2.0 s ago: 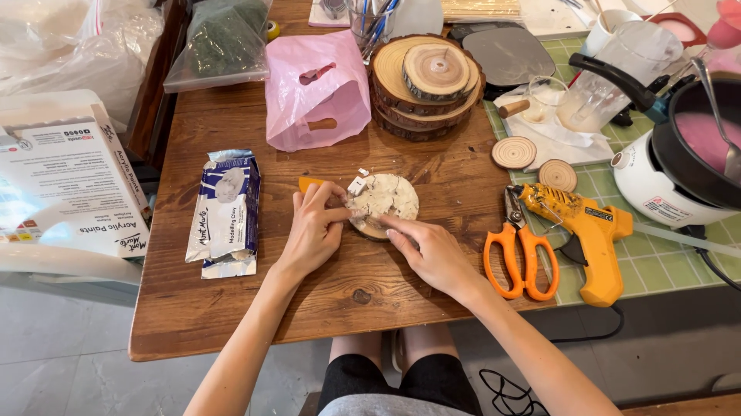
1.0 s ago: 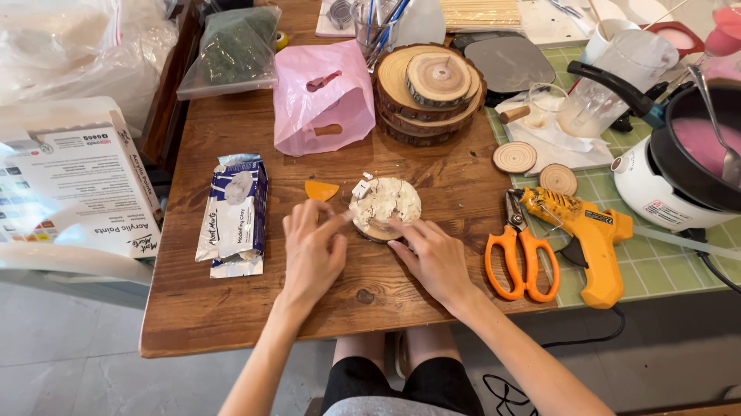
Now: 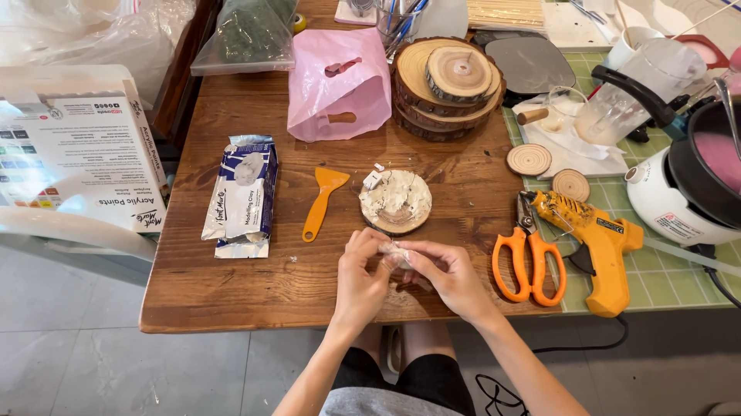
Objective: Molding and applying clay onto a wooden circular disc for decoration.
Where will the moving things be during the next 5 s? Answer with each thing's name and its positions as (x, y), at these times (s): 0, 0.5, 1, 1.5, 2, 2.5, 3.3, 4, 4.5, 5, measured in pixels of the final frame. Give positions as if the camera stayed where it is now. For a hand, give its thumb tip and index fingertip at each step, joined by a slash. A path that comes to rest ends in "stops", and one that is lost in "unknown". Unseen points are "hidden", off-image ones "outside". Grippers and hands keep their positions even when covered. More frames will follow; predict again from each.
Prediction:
small lump of white modelling clay: (395, 253) (469, 224) hidden hidden hidden hidden hidden hidden hidden (433, 237)
left hand: (394, 259)/(393, 253) (356, 221)/(355, 208) (403, 254)/(392, 219) (385, 248)/(390, 230) (380, 245)/(387, 228) (381, 250)/(388, 231) (388, 239)/(388, 215) (388, 235)/(391, 212) (388, 226)/(387, 214) (426, 251)/(425, 237)
right hand: (411, 258)/(398, 246) (475, 215)/(458, 220) (418, 237)/(404, 205) (412, 251)/(401, 221) (420, 238)/(412, 224) (406, 233)/(407, 219) (406, 235)/(404, 218) (414, 236)/(408, 207) (425, 227)/(414, 206) (446, 230)/(423, 229)

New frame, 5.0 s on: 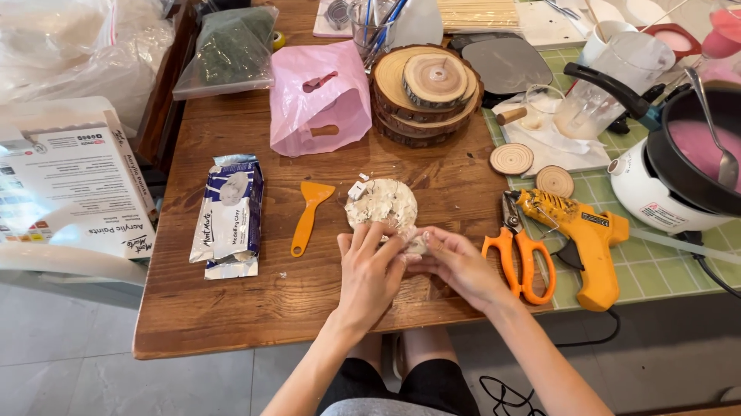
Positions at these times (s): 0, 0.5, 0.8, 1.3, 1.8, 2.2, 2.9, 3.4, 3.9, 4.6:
small lump of white modelling clay: (415, 244) (411, 241) (441, 207) (425, 235) hidden hidden hidden hidden hidden hidden
left hand: (408, 259)/(406, 245) (402, 251)/(402, 229) (341, 209)/(347, 204) (405, 261)/(390, 223) (392, 254)/(383, 231) (389, 249)/(386, 224) (396, 256)/(387, 235) (391, 260)/(382, 232) (394, 248)/(382, 229) (396, 261)/(386, 230)
right hand: (428, 236)/(405, 236) (419, 241)/(402, 243) (453, 202)/(432, 206) (417, 237)/(407, 218) (414, 246)/(399, 221) (415, 240)/(400, 220) (413, 243)/(400, 218) (416, 244)/(399, 214) (414, 230)/(399, 213) (417, 235)/(393, 212)

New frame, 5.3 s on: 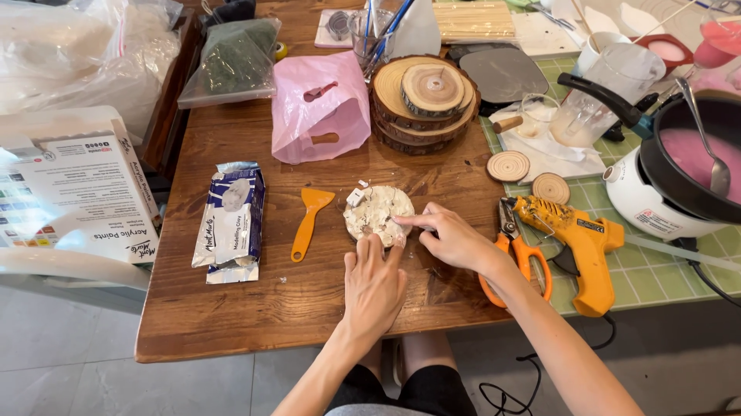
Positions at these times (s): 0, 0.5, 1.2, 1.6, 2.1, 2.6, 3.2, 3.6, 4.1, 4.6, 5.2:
small lump of white modelling clay: hidden hidden (423, 238) (397, 276) (411, 266) hidden hidden hidden hidden hidden hidden
left hand: (400, 270)/(394, 239) (394, 275)/(387, 239) (397, 268)/(388, 247) (388, 289)/(388, 283) (350, 261)/(349, 260) (370, 269)/(362, 235) (357, 271)/(355, 246) (368, 244)/(335, 221) (347, 230)/(326, 219) (369, 237)/(339, 218) (359, 230)/(335, 216)
right hand: (426, 238)/(394, 219) (421, 242)/(392, 219) (428, 238)/(413, 237) (405, 273)/(392, 283) (417, 258)/(406, 264) (399, 256)/(380, 227) (391, 259)/(372, 231) (381, 251)/(374, 234) (381, 254)/(371, 235) (378, 253)/(374, 237) (382, 253)/(374, 240)

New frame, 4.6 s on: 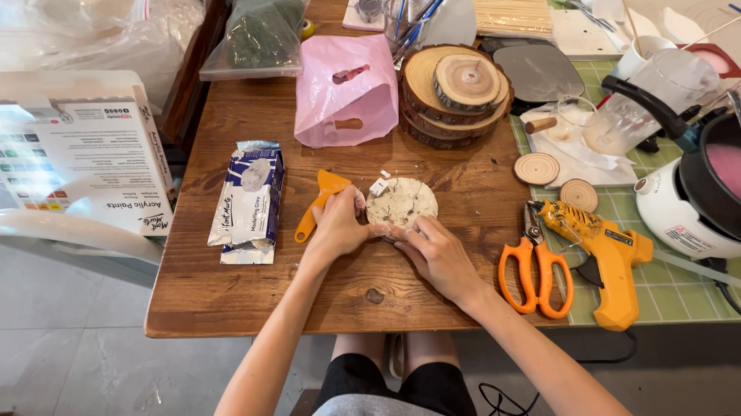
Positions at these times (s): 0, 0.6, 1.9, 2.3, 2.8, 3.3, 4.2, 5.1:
left hand: (388, 230)/(359, 209) (378, 222)/(354, 206) (376, 209)/(352, 188) (366, 207)/(367, 205) (383, 249)/(387, 223) (379, 258)/(384, 230) (381, 255)/(389, 233) (388, 255)/(372, 230)
right hand: (399, 248)/(395, 231) (402, 248)/(396, 234) (406, 249)/(396, 234) (407, 249)/(397, 232) (412, 239)/(405, 218) (410, 260)/(401, 238) (406, 252)/(394, 215) (410, 248)/(391, 222)

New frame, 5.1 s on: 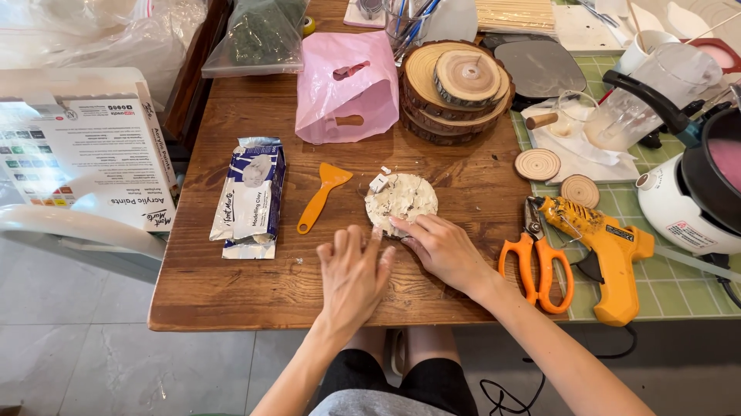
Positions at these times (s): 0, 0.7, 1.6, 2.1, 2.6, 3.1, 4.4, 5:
left hand: (389, 250)/(373, 225) (405, 261)/(392, 241) (398, 250)/(383, 231) (396, 239)/(390, 232) (399, 242)/(390, 218) (389, 254)/(386, 230) (390, 241)/(385, 227) (394, 241)/(391, 227)
right hand: (411, 243)/(392, 217) (409, 244)/(392, 218) (410, 247)/(399, 217) (412, 245)/(401, 219) (413, 242)/(407, 217) (413, 248)/(408, 222) (416, 249)/(409, 222) (407, 236)/(404, 210)

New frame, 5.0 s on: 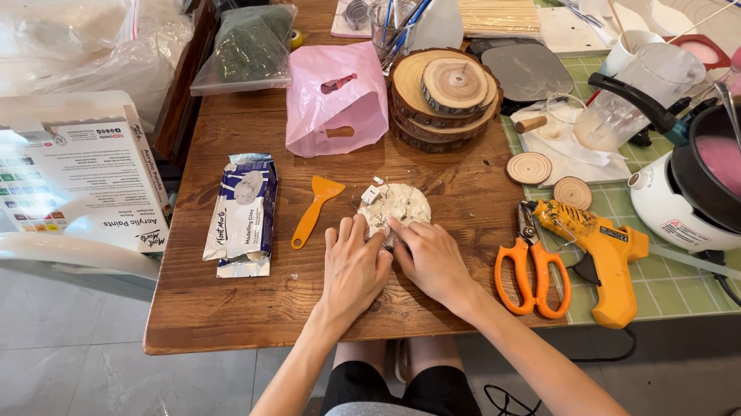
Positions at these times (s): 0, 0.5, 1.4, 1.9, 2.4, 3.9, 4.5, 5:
left hand: (385, 251)/(381, 237) (367, 248)/(366, 235) (374, 250)/(374, 234) (394, 249)/(384, 231) (381, 248)/(382, 235) (398, 252)/(382, 225) (393, 251)/(383, 229) (386, 251)/(378, 227)
right hand: (398, 245)/(394, 219) (397, 244)/(391, 225) (398, 251)/(389, 229) (403, 254)/(402, 235) (434, 245)/(421, 221) (409, 245)/(395, 216) stops

